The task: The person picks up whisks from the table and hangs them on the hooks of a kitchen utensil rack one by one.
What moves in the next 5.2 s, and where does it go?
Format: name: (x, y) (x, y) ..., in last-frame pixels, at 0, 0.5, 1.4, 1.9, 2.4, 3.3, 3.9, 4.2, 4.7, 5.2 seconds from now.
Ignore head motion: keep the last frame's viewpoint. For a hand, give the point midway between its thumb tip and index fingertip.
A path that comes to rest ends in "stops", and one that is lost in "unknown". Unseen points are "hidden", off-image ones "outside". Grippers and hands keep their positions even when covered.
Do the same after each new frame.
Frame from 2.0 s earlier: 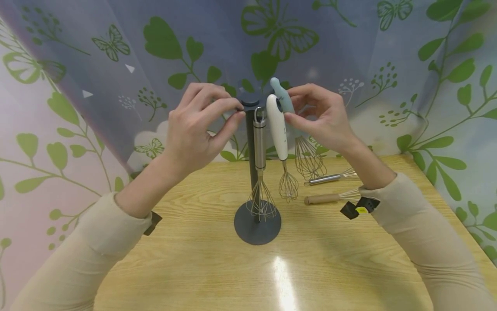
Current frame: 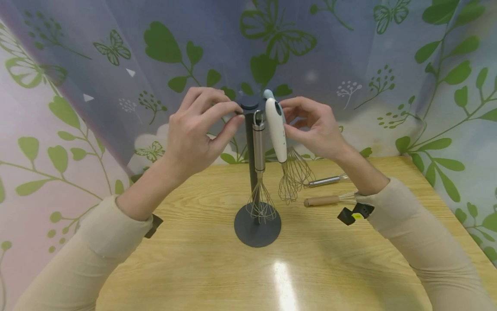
light blue handled whisk: (286, 138) (270, 138) (270, 139) (270, 139) (270, 139) (269, 139) (269, 141) (269, 142) (271, 145) (279, 147)
right hand: (280, 120) (282, 120) (284, 110) (283, 102) (278, 97) (274, 98) (277, 100) (279, 101) (282, 102) (284, 107)

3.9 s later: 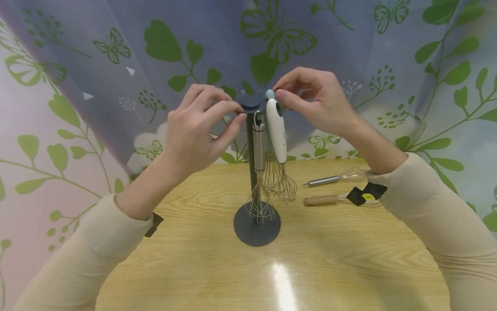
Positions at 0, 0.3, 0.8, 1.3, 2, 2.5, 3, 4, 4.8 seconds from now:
light blue handled whisk: (269, 140) (270, 141) (271, 144) (279, 146) (274, 155) (275, 155) (274, 157) stops
dark gray rotating utensil rack: (254, 175) (254, 175) (255, 175) (258, 174) (260, 179) (260, 179) (261, 181) (264, 182) (265, 183)
left hand: (242, 115) (241, 116) (240, 114) (236, 110) (232, 105) (234, 104) (234, 104) (240, 104) (239, 104)
right hand: (277, 99) (280, 100) (282, 101) (284, 106) (280, 115) (280, 116) (278, 118) (287, 124) (302, 141)

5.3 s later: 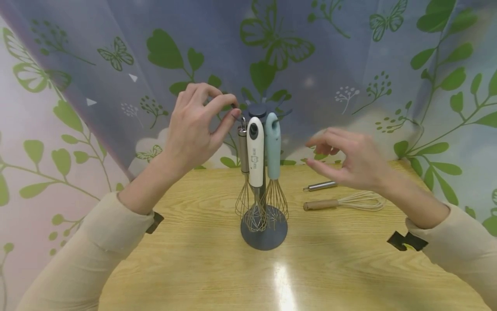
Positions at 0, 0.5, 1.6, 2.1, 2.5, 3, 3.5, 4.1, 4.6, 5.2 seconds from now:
wooden handled whisk: (336, 203) (336, 203) (336, 203) (336, 203) (336, 203) (336, 203) (336, 203) (322, 203) stops
right hand: (305, 156) (308, 166) (317, 179) (319, 180) (318, 185) (317, 189) (315, 193) (312, 197) stops

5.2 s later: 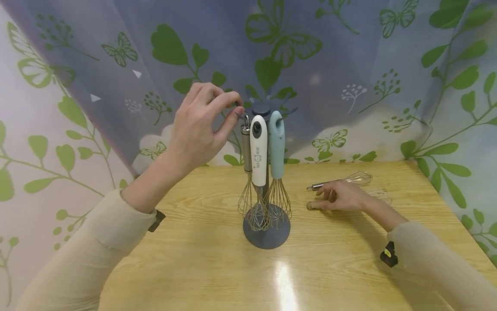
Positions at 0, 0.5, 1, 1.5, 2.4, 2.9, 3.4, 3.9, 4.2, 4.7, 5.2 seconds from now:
wooden handled whisk: (326, 205) (326, 204) (326, 205) (329, 203) (334, 195) (335, 191) (337, 188) (337, 184) (336, 182) stops
right hand: (314, 199) (316, 203) (317, 204) (318, 202) (320, 191) (321, 188) (322, 183) (321, 178) (319, 176) (318, 173) (317, 170)

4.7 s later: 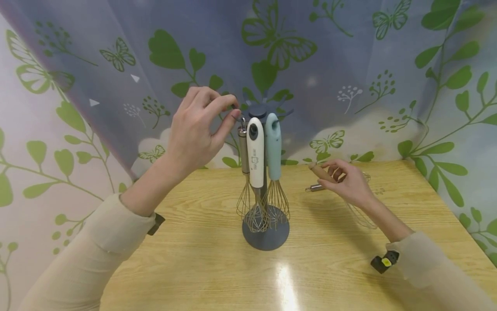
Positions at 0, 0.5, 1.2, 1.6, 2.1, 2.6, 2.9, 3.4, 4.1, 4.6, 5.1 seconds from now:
wooden handled whisk: (332, 181) (331, 179) (329, 175) (327, 174) (324, 169) (323, 166) (321, 163) (318, 161) (312, 151) (311, 147) (308, 144)
right hand: (316, 174) (315, 171) (314, 166) (312, 163) (312, 157) (312, 154) (311, 151) (309, 146) (305, 135) (304, 130) (303, 127)

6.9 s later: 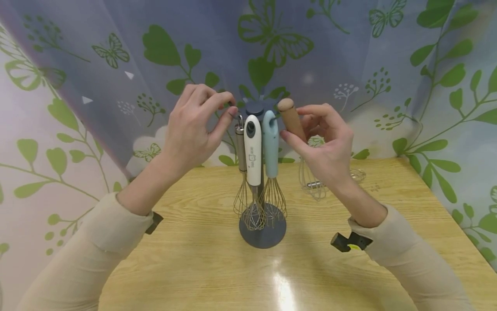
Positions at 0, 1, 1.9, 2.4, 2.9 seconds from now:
wooden handled whisk: (300, 138) (296, 139) (290, 140) (289, 142) (286, 141)

